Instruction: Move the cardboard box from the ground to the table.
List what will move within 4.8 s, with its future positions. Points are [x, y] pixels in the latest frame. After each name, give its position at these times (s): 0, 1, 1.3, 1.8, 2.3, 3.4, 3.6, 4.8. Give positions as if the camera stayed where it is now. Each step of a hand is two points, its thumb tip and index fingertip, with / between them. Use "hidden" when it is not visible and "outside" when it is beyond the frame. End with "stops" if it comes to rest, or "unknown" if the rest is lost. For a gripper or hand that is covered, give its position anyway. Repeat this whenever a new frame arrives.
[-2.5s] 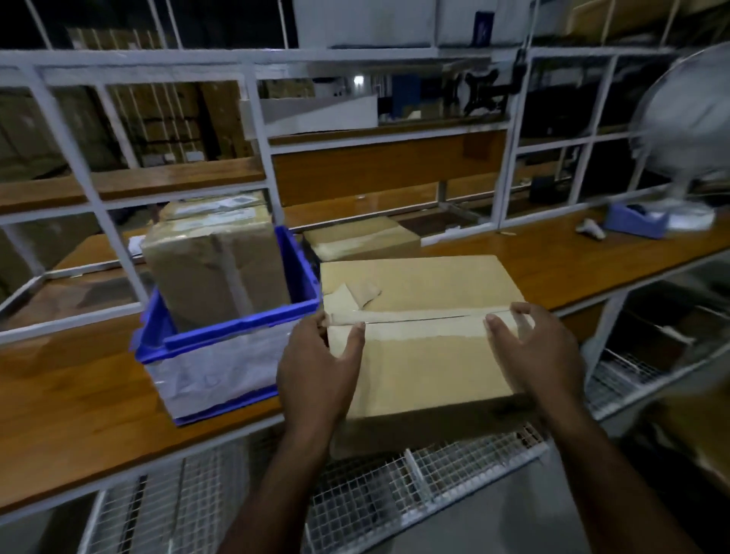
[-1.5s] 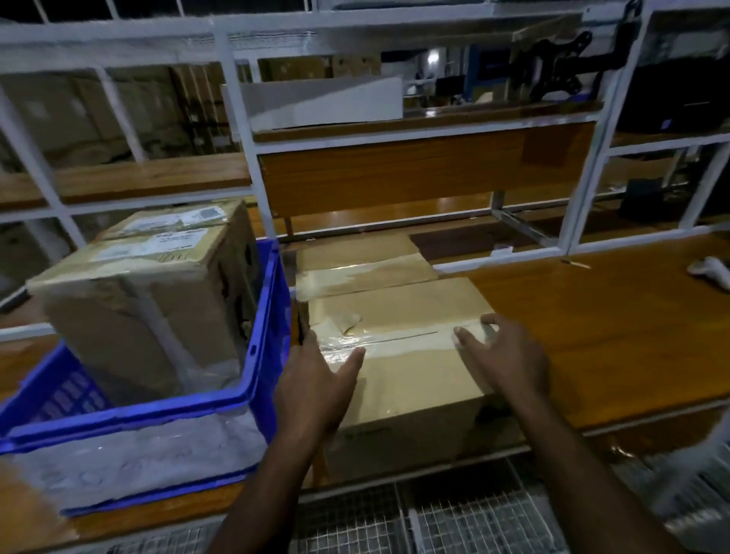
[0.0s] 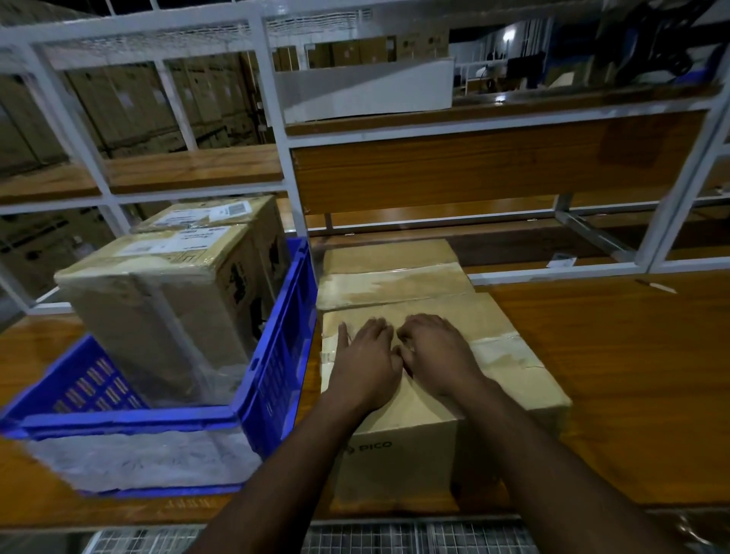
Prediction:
brown PICO cardboard box with torn tape: [433, 388] [430, 390] [433, 399] [430, 401] [425, 380] stops
left hand: [394, 345]/[391, 321] [368, 342]/[351, 319] [401, 384]/[346, 338] [386, 380]/[327, 357] [329, 333]/[306, 354] [378, 347]/[340, 305] [398, 318]/[359, 297] [372, 304]/[361, 288]
right hand: [400, 343]/[396, 329] [461, 344]/[471, 327] [449, 367]/[477, 324] [462, 356]/[504, 328] [548, 284]/[544, 311] [440, 325]/[473, 305] [411, 313]/[454, 297] [459, 299]/[470, 294]

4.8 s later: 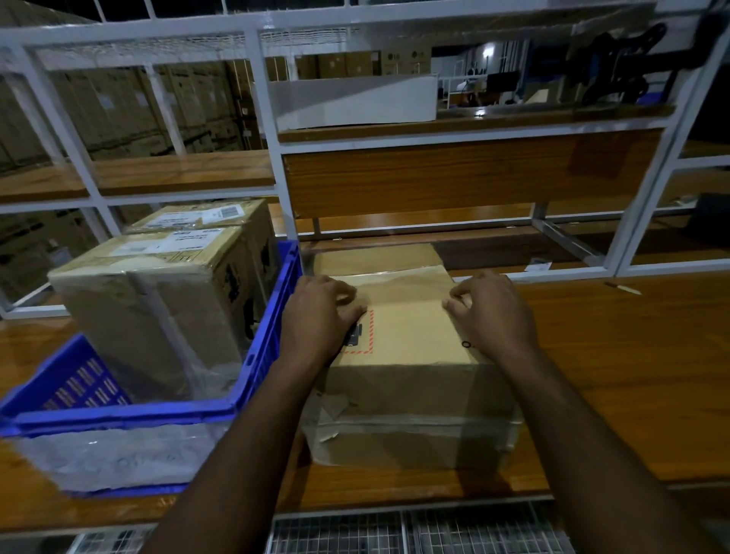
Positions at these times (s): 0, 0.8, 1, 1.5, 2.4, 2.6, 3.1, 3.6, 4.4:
brown PICO cardboard box with torn tape: [411, 371] [408, 375] [408, 352] [415, 407] [410, 383] stops
left hand: [364, 302]/[353, 287] [354, 307]/[313, 274] [349, 296]/[308, 263] [321, 320]/[301, 342] [399, 372]/[376, 347] [388, 356]/[373, 350] [388, 343]/[380, 323] [362, 328]/[348, 308] [352, 327]/[323, 309]
right hand: [444, 297]/[454, 292] [449, 305]/[482, 272] [458, 286]/[490, 251] [493, 304]/[506, 331] [415, 354]/[422, 345] [412, 341]/[419, 338] [398, 334]/[400, 330] [425, 323]/[443, 314] [443, 322]/[470, 312]

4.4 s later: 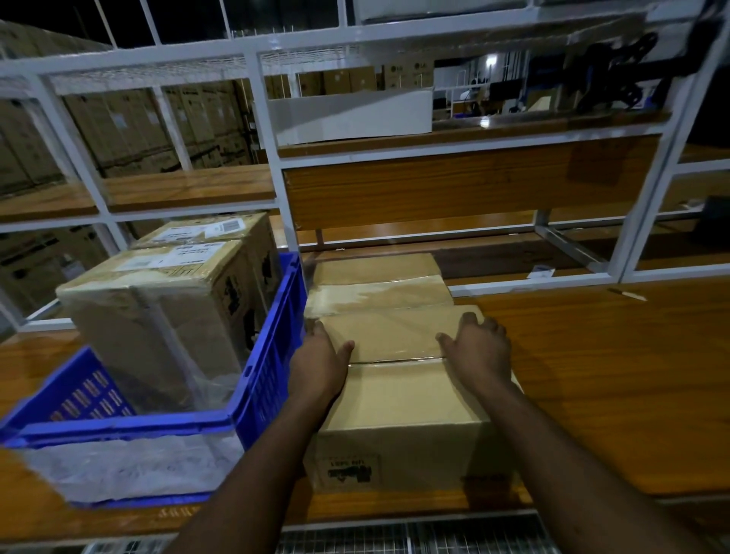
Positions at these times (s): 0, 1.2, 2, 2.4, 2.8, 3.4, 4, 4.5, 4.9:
brown PICO cardboard box with torn tape: [407, 394] [394, 369] [393, 366] [395, 368] [395, 366] [397, 367] [388, 371] [393, 364] [419, 344]
left hand: [349, 337]/[321, 319] [348, 338]/[350, 321] [371, 308]/[380, 309] [364, 303]/[360, 308] [350, 302]/[335, 291] [338, 302]/[326, 290] [357, 325]/[341, 308] [362, 354]/[326, 307] [354, 367]/[326, 337]
right hand: [440, 331]/[467, 321] [432, 318]/[433, 315] [383, 294]/[390, 307] [374, 303]/[378, 300] [391, 293]/[405, 291] [421, 293]/[431, 300] [467, 305]/[483, 293] [476, 317]/[493, 313] [379, 281]/[401, 246]

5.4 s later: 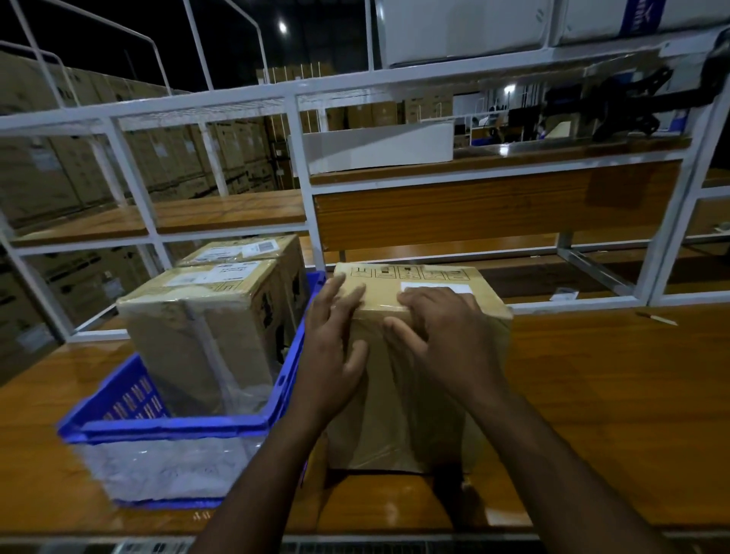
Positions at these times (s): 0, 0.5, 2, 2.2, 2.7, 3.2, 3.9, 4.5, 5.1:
brown PICO cardboard box with torn tape: [413, 366] [408, 361] [408, 371] [411, 372] [419, 390] [457, 435] [421, 377] [413, 359] [412, 355]
left hand: [362, 334]/[357, 283] [370, 324]/[360, 304] [367, 426]/[349, 397] [367, 439]/[352, 403] [368, 470]/[334, 396] [359, 470]/[330, 388] [367, 327]/[366, 320] [405, 340]/[387, 309] [393, 341]/[353, 298]
right hand: [389, 320]/[401, 294] [407, 320]/[430, 301] [460, 409]/[480, 395] [473, 402]/[495, 382] [520, 389]/[523, 372] [566, 370]/[576, 349] [467, 307]/[473, 303] [405, 333]/[417, 303] [403, 327]/[420, 301]

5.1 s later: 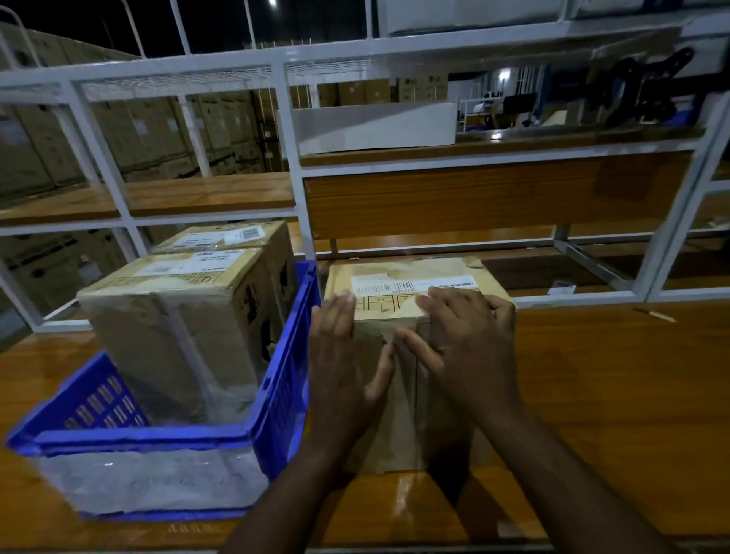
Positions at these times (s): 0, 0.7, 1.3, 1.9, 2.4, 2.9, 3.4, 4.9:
brown PICO cardboard box with torn tape: [413, 360] [470, 342] [510, 322] [431, 250] [398, 261] [393, 255] [390, 257] [407, 273]
left hand: [393, 344]/[348, 296] [393, 409]/[362, 414] [451, 394]/[391, 373] [353, 258]/[279, 226] [333, 241]/[321, 234] [330, 236]/[326, 238] [322, 234]/[322, 238] [299, 356]/[260, 318]
right hand: [404, 328]/[422, 299] [532, 293]/[533, 283] [624, 303]/[607, 304] [525, 211]/[536, 197] [471, 227]/[483, 223] [466, 220]/[475, 221] [460, 223]/[467, 225] [320, 339]/[318, 298]

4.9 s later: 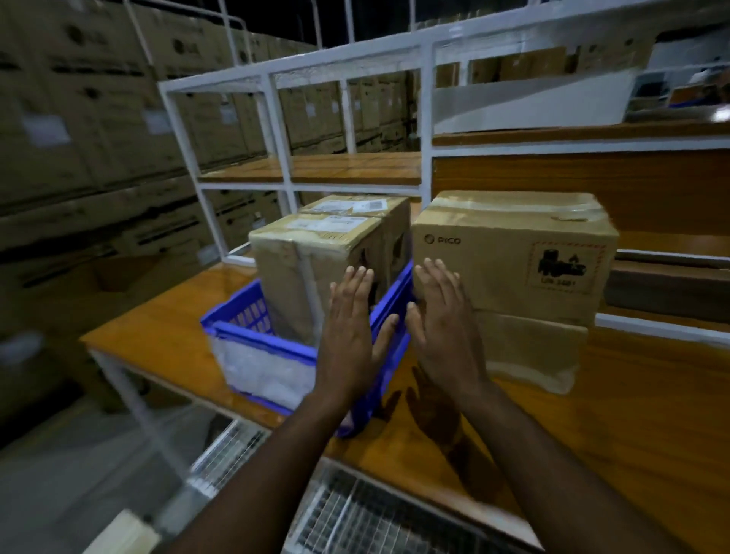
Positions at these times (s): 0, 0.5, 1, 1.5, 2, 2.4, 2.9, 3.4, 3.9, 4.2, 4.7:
left hand: [392, 312]/[367, 272] [173, 416]/[137, 380] outside outside outside outside outside outside outside outside outside
right hand: [413, 302]/[419, 266] [198, 402]/[200, 365] outside outside outside outside outside outside outside outside outside

